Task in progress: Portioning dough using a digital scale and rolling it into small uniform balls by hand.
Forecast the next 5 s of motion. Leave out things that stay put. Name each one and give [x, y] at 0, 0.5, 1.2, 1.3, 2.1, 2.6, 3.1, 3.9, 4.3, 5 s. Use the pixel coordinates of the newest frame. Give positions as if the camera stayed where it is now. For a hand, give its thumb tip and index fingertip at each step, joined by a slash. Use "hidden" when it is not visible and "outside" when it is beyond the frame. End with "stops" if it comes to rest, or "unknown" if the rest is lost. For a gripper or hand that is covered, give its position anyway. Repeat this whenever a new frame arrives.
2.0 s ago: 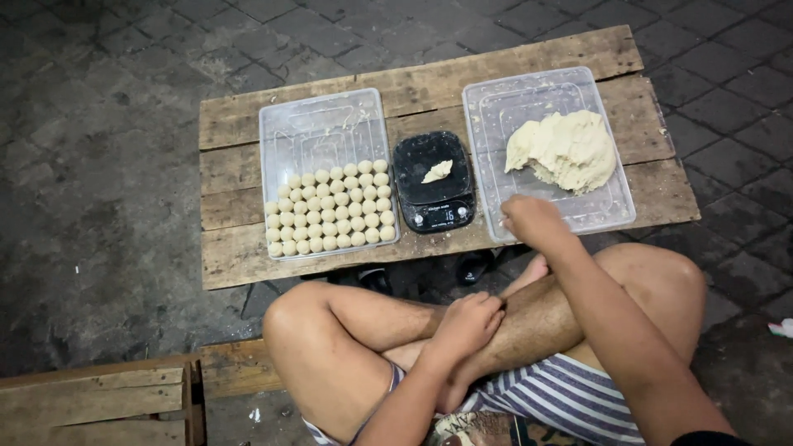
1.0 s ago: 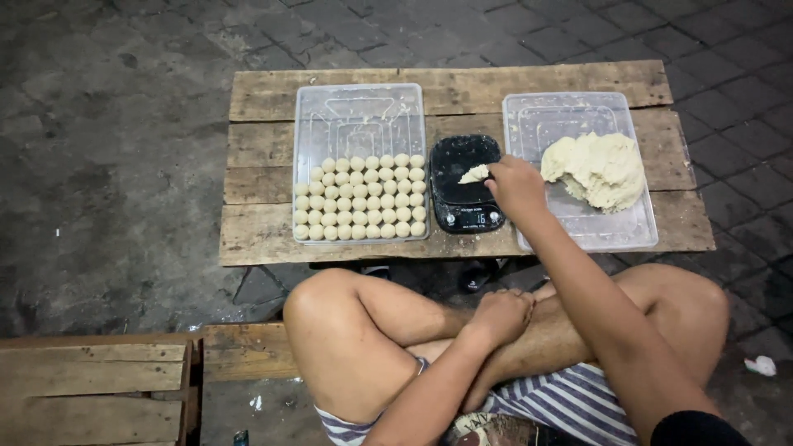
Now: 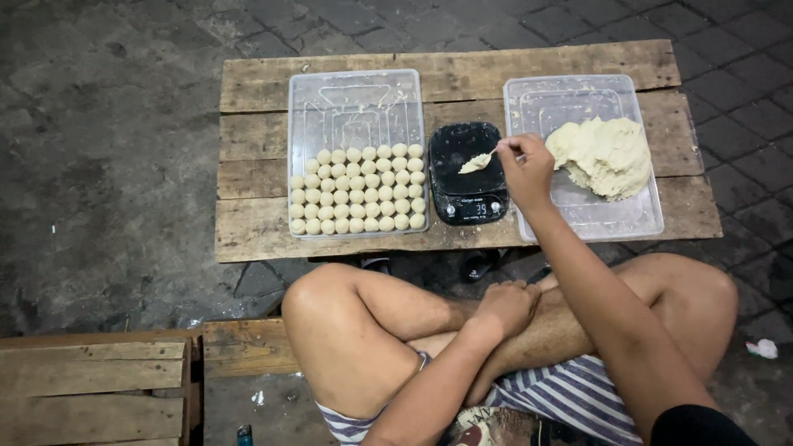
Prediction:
small dough portion: [476, 164] [476, 164] [471, 169] [479, 160] [480, 300] hidden hidden [474, 291] [386, 239] [291, 161]
left hand: [535, 304]/[531, 295] [534, 308]/[532, 297] [533, 303]/[526, 297] [533, 302]/[527, 298] [441, 256]/[472, 239] [471, 270]/[481, 251] [495, 284]/[500, 258] [464, 264]/[475, 271] [361, 211]/[387, 229] [273, 149]/[288, 149]
right hand: [499, 148]/[501, 145] [568, 157]/[574, 154] [469, 177]/[479, 154] [486, 161]/[485, 155] [472, 312]/[477, 258] [490, 330]/[487, 262] [487, 305]/[509, 236] [469, 305]/[475, 244] [475, 249]/[474, 257] [463, 250]/[460, 257]

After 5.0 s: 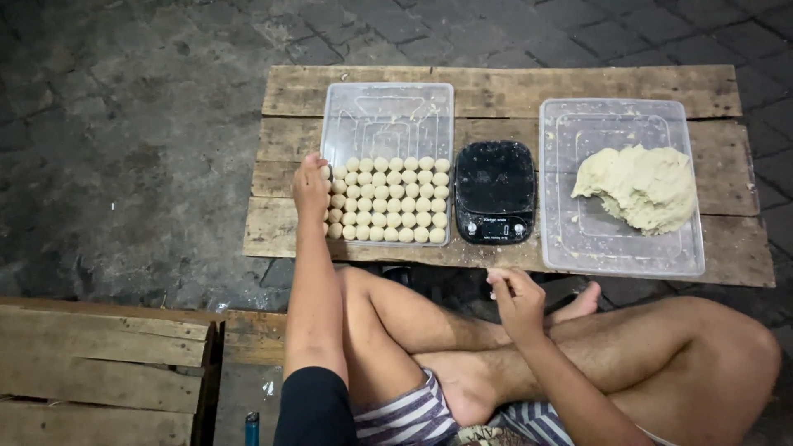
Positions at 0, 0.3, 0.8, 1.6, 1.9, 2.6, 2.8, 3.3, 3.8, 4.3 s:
small dough portion: hidden hidden hidden [614, 215] [602, 213] [504, 191] [502, 192] [510, 184] [508, 179] [509, 168]
left hand: [309, 158]/[324, 157] [325, 160]/[321, 151] [578, 293]/[569, 280] [596, 273]/[589, 266] [601, 269]/[587, 266] [589, 272]/[578, 269] [591, 271]/[580, 268] [593, 269]/[585, 266] [592, 270]/[584, 267] [601, 268]/[591, 264]
right hand: [493, 274]/[489, 280] [491, 281]/[487, 279] [642, 226]/[653, 209] [625, 227]/[624, 222] [609, 221]/[615, 212] [510, 194]/[508, 186] [508, 191]/[507, 188] [508, 193]/[514, 177] [522, 180]/[530, 166] [579, 190]/[582, 177]

